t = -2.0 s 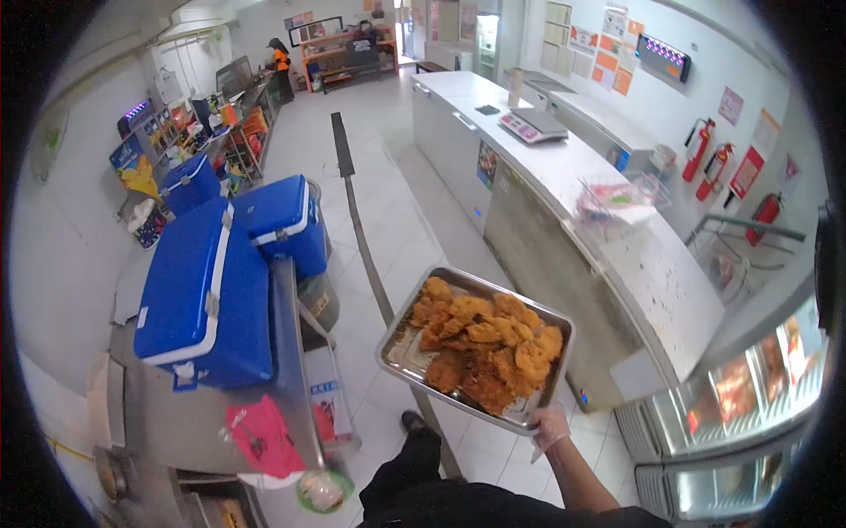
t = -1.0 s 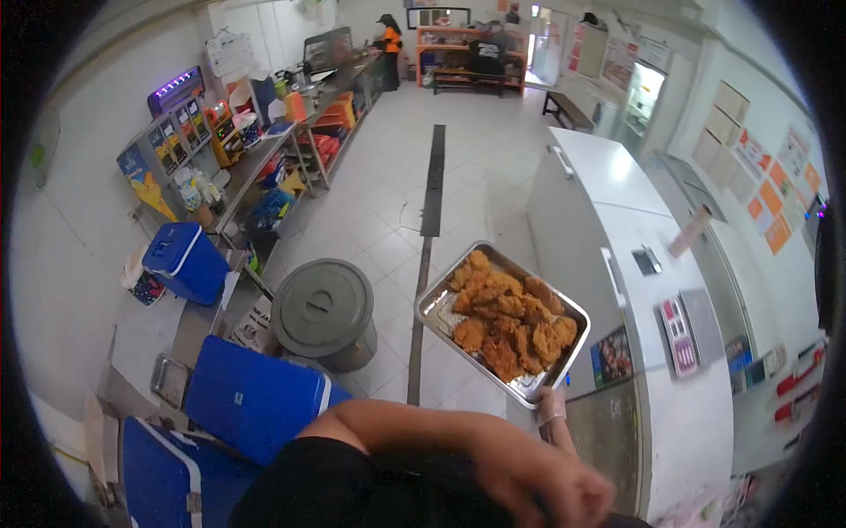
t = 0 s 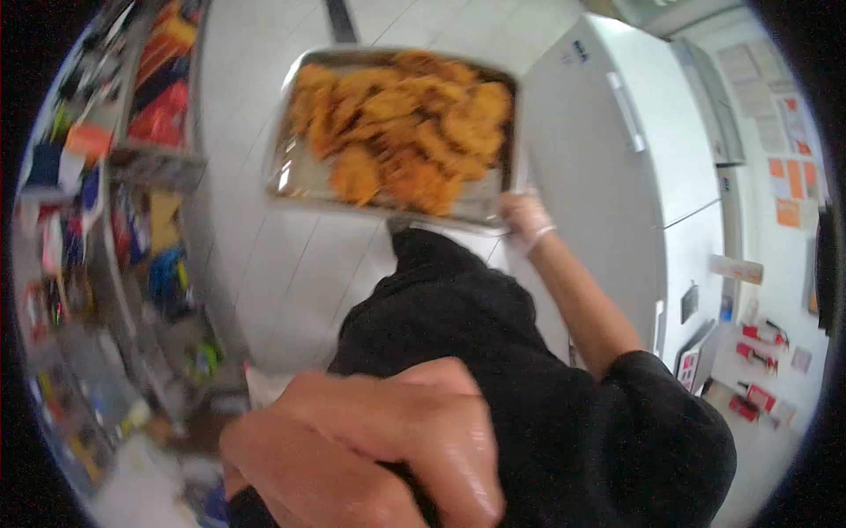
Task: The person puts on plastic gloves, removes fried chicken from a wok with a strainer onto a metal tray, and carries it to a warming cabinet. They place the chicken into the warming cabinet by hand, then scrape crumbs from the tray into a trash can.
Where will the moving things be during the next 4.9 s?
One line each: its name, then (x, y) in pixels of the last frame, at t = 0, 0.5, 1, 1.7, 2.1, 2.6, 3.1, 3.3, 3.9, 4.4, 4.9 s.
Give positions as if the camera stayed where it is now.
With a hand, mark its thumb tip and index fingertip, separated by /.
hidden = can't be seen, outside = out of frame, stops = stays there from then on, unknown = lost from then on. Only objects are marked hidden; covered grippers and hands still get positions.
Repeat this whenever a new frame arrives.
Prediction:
metal tray full of fried chicken: (394, 136) (322, 27) outside outside outside outside stops
right hand: (499, 211)/(496, 209) (379, 30)/(379, 30) outside outside outside outside outside unknown

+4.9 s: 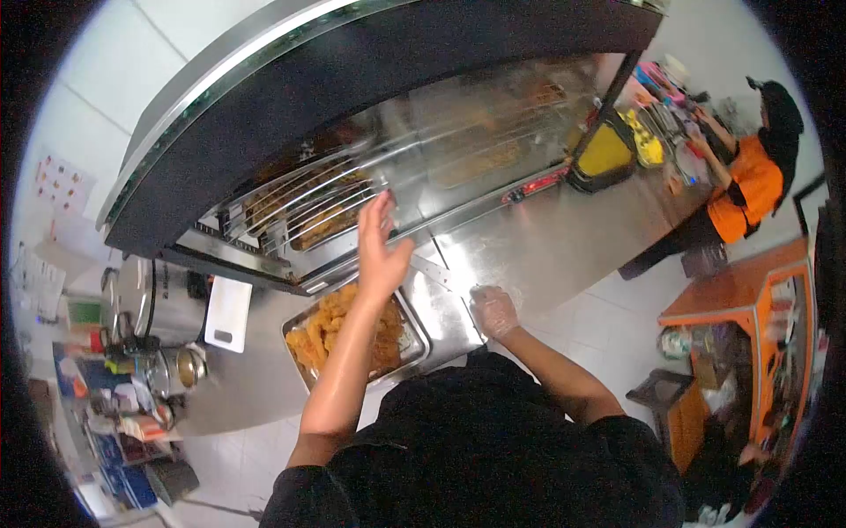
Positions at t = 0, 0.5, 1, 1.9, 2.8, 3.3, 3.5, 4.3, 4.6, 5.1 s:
metal tray with crumbs: hidden hidden hidden (304, 176) (388, 286) (553, 296) (585, 272) (496, 280) (484, 283) (484, 283)
sliding glass cabinet door: (463, 148) (487, 133) stops
left hand: (405, 239)/(387, 193) (369, 259)/(355, 235) (286, 417)/(290, 401) (275, 407)/(275, 397) (297, 403)/(298, 379) (516, 342)/(528, 354) (570, 339)/(572, 344) (391, 425)/(392, 425) (377, 440)/(378, 439) (312, 439)/(314, 439)
right hand: (477, 302)/(478, 296) (425, 233)/(420, 221) (340, 138)/(359, 135) (301, 228)/(309, 226) (474, 404)/(472, 393) (620, 354)/(617, 346) (652, 303)/(650, 299) (573, 279)/(576, 280) (518, 280)/(529, 272) (297, 339)/(298, 327)

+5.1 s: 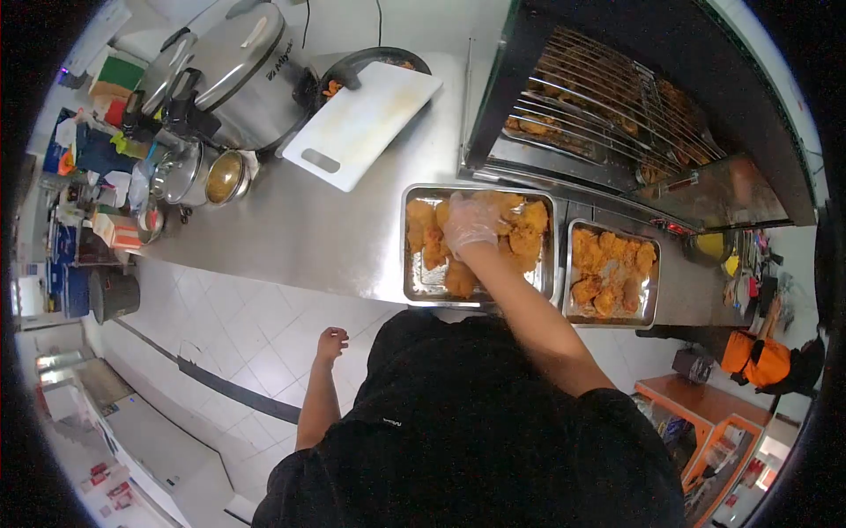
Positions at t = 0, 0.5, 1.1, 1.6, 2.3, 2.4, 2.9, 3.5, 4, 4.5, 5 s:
left hand: (344, 332)/(344, 332) (348, 337)/(348, 335) (339, 346)/(339, 346) (339, 333)/(339, 332) (341, 352)/(340, 347) (342, 350)/(340, 344) (344, 345)/(343, 339) (341, 349)/(339, 342) (340, 348)/(340, 341) (337, 340)/(337, 333) (341, 350)/(342, 346)
right hand: (455, 221)/(462, 210) (424, 213)/(420, 204) (493, 254)/(487, 236) (462, 213)/(461, 205) (507, 240)/(498, 227) (512, 240)/(504, 226) (503, 237)/(492, 222) (463, 227)/(481, 217) (486, 238)/(494, 229) (445, 224)/(461, 195) (510, 227)/(516, 216)

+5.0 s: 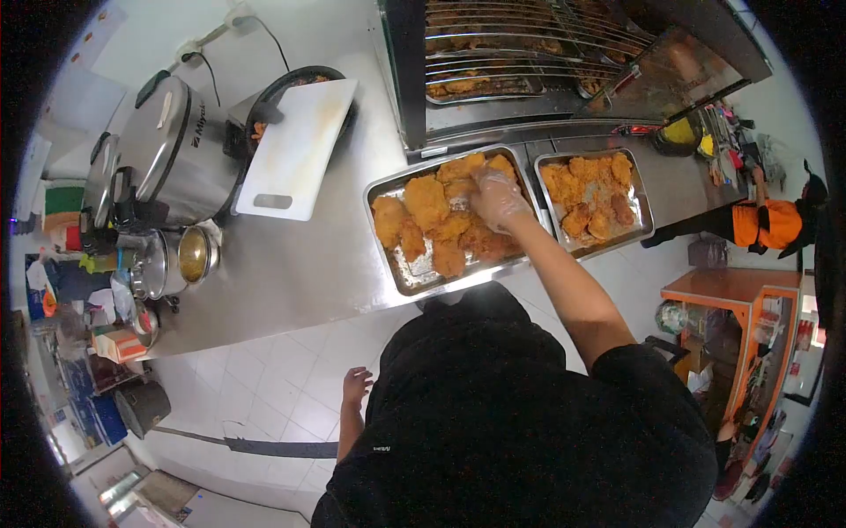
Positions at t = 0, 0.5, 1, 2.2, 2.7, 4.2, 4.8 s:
large round fried chicken piece: (486, 185) (466, 169) hidden (458, 187) stops
left hand: (366, 372)/(366, 368) (362, 359)/(360, 353) (364, 364)/(363, 358) (369, 365)/(367, 359) (364, 355)/(361, 349) (366, 362)/(364, 355) (368, 374)/(367, 366)
right hand: (475, 191)/(478, 179) (477, 178)/(484, 170) (496, 194)/(514, 181) (512, 213)/(513, 198) (504, 235)/(509, 223) (473, 234)/(483, 228) (443, 257)/(435, 250)

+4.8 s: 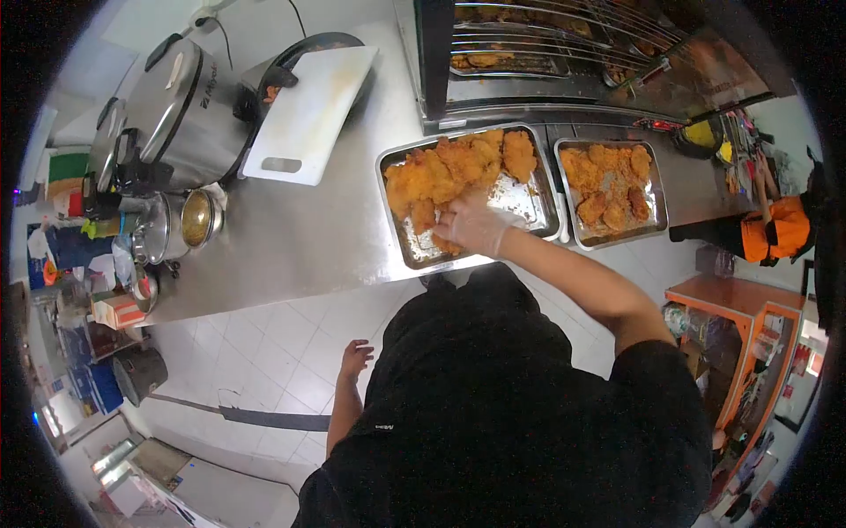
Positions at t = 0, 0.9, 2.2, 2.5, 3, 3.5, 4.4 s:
golden fried chicken piece: (574, 164) (574, 164) (577, 175) (541, 207) (535, 208) hidden hidden
left hand: (368, 349)/(367, 341) (366, 343)/(365, 335) (407, 311)/(405, 303) (422, 326)/(419, 316) (436, 321)/(430, 314) (425, 316)/(422, 307) (404, 310)/(402, 302)
right hand: (454, 233)/(446, 224) (483, 162)/(512, 130) (584, 177)/(583, 166) (564, 191)/(559, 181) (611, 172)/(612, 158) (577, 186)/(578, 190) (599, 190)/(605, 193)

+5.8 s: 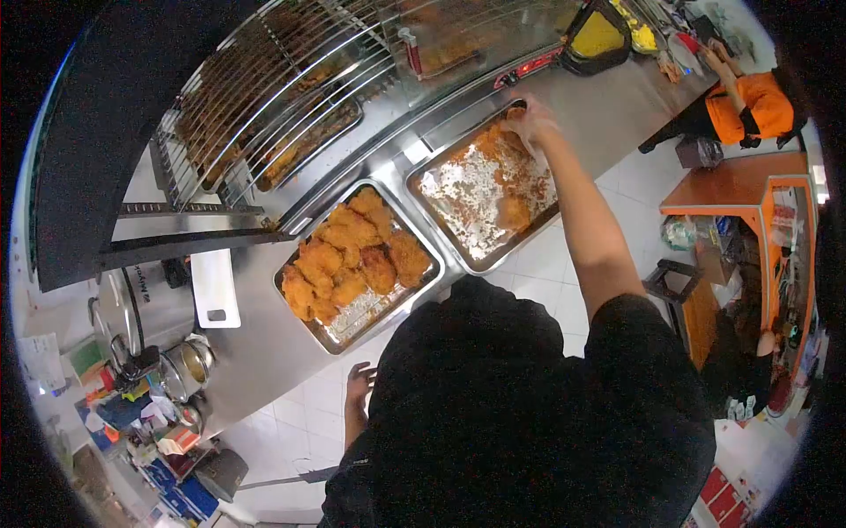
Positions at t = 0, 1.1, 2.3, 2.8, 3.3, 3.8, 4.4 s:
metal tray full of fried chicken: (358, 267) (358, 267) (358, 267) (368, 276) (321, 271) (276, 216) (242, 116)
golden fried chicken piece: (516, 121) (341, 303) hidden hidden hidden hidden hidden
left hand: (369, 372)/(369, 362) (362, 381)/(361, 373) (307, 360)/(308, 354) (303, 347)/(300, 343) (291, 409)/(276, 403) (316, 369)/(305, 381) (226, 192)/(225, 204)
right hand: (507, 124)/(520, 100) (336, 314)/(345, 293) (364, 261)/(371, 246) (415, 227)/(418, 222) (329, 146)/(320, 140) (224, 94)/(238, 78) (334, 65)/(338, 86)

